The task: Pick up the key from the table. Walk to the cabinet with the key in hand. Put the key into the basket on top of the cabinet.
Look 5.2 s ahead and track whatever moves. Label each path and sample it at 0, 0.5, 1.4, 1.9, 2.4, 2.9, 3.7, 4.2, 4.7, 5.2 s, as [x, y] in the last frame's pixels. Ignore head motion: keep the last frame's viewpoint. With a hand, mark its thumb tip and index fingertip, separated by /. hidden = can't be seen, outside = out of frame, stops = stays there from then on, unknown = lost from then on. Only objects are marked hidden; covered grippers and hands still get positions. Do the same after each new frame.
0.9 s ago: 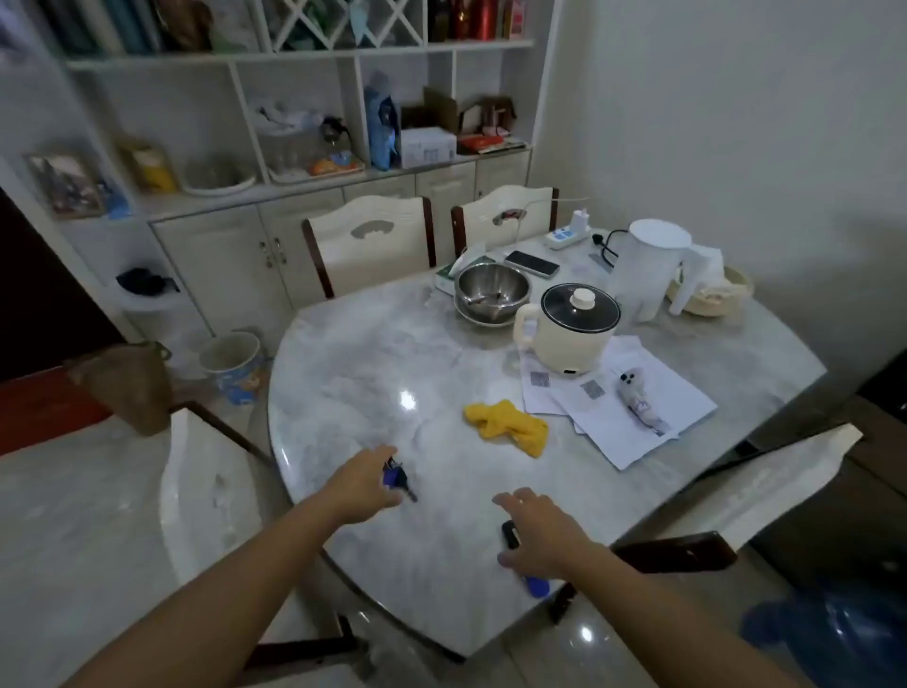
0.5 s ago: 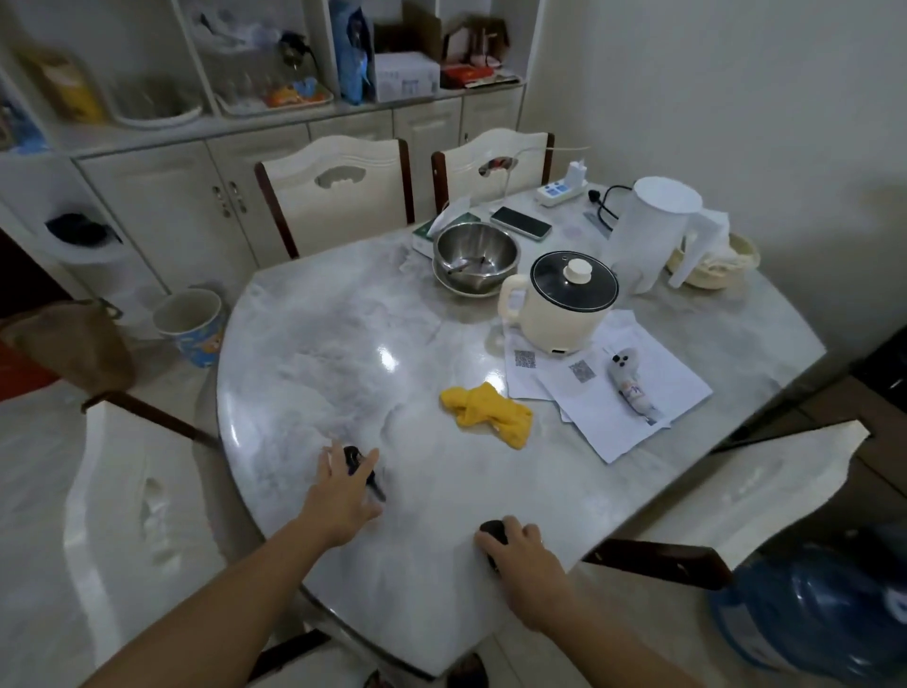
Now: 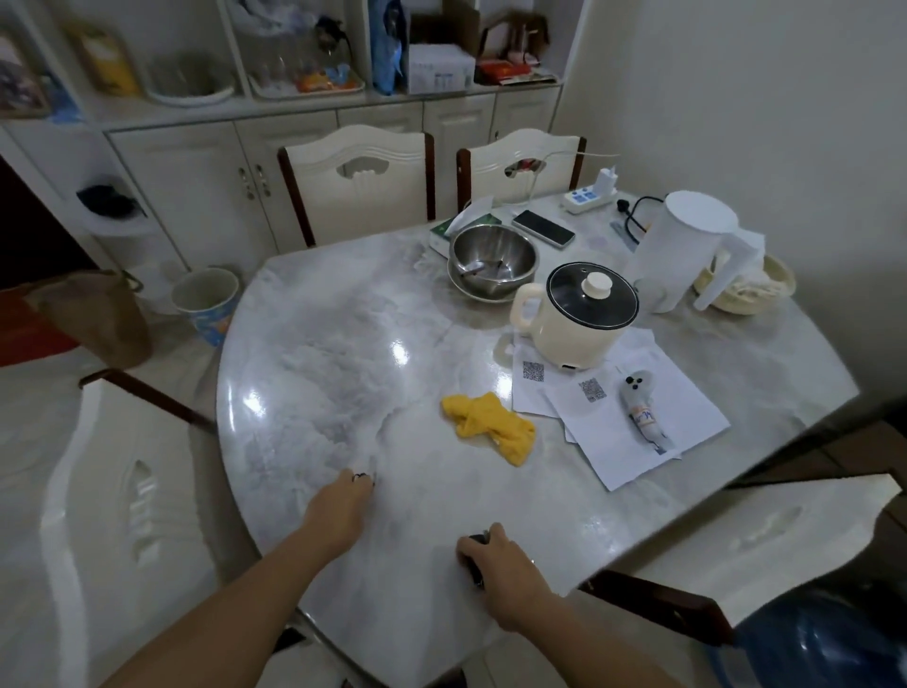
key bunch with blue and black heads: [361, 478] [316, 480] outside outside outside outside hidden hidden hidden hidden
black key fob with blue tag: [475, 556] [426, 496] outside outside outside outside outside outside hidden hidden
left hand: [354, 502]/[360, 489] [295, 503]/[317, 482] outside outside outside unknown
right hand: [485, 576]/[468, 562] [442, 514]/[415, 497] outside outside outside outside outside outside unknown

